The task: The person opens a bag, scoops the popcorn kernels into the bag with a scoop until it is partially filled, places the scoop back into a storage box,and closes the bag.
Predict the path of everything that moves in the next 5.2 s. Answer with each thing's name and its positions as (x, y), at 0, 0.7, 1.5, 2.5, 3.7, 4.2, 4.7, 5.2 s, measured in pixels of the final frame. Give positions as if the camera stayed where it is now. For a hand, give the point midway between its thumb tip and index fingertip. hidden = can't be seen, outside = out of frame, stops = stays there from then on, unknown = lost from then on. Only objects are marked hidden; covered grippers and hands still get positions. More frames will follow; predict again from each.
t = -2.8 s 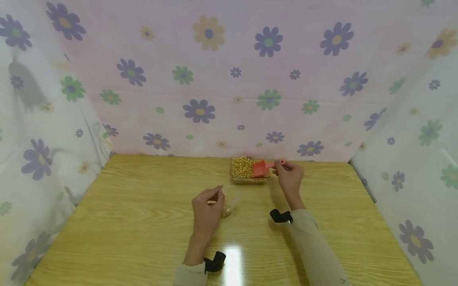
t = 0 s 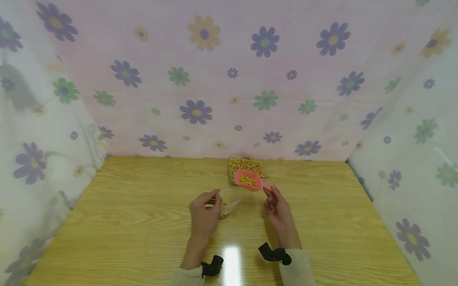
pink plastic scoop: (250, 181) (245, 196) (243, 196) (242, 200) (259, 166) (254, 169) (253, 170) (251, 166)
right hand: (268, 185) (264, 195) (261, 191) (249, 197) (269, 159) (264, 163) (266, 166) (265, 168)

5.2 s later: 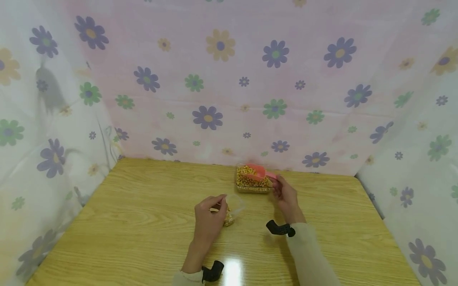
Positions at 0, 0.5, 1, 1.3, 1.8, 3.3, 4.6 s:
pink plastic scoop: (258, 172) (257, 170) (257, 172) (256, 178) (252, 192) (249, 204) (244, 203)
right hand: (272, 174) (272, 176) (271, 180) (273, 186) (269, 198) (269, 202) (254, 199)

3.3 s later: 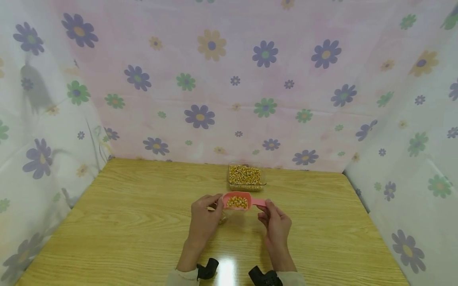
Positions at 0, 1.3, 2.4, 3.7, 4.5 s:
pink plastic scoop: (241, 202) (237, 201) (265, 183) (255, 175) (249, 178)
right hand: (260, 199) (246, 197) (276, 179) (265, 170) (261, 177)

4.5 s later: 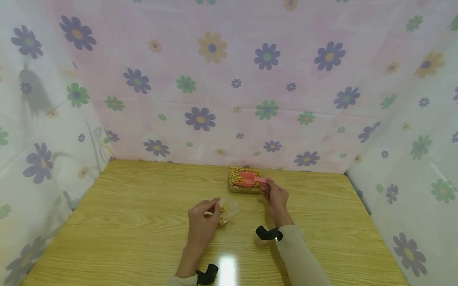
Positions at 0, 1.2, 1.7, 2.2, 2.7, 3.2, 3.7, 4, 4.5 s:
pink plastic scoop: (250, 180) (250, 175) (246, 187) (238, 203) (238, 205) (239, 206) (238, 206) (240, 207) (242, 207)
small clear plastic bag: (227, 212) (226, 212) (225, 213) (222, 218) (222, 219) (223, 219) (222, 220) (223, 217) (223, 215)
right hand: (262, 179) (266, 181) (265, 194) (260, 203) (258, 204) (258, 200) (254, 200) (250, 203) (249, 203)

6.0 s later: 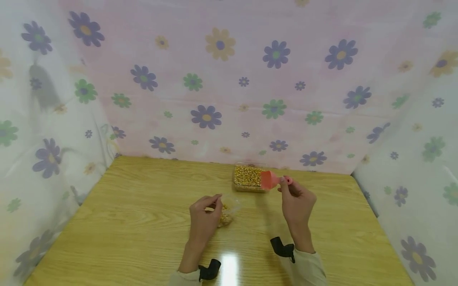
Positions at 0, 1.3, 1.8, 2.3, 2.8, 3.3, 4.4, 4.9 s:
pink plastic scoop: (271, 180) (261, 180) (259, 179) (258, 178) (258, 184) (249, 205) (241, 207) (238, 206)
right hand: (277, 179) (273, 178) (273, 180) (273, 184) (273, 193) (268, 210) (259, 207) (255, 201)

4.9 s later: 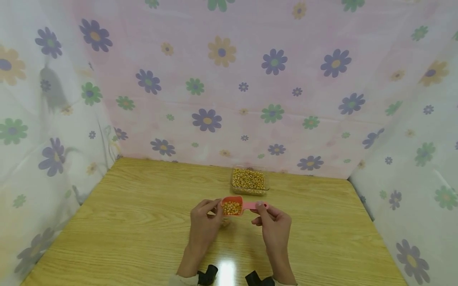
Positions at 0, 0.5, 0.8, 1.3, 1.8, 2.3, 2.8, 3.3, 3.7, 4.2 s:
pink plastic scoop: (236, 207) (238, 206) (240, 206) (242, 205) (257, 203) (267, 190) (262, 181) (256, 181) (255, 181) (254, 178)
right hand: (253, 201) (250, 202) (251, 201) (254, 201) (272, 198) (279, 187) (272, 177) (268, 180) stops

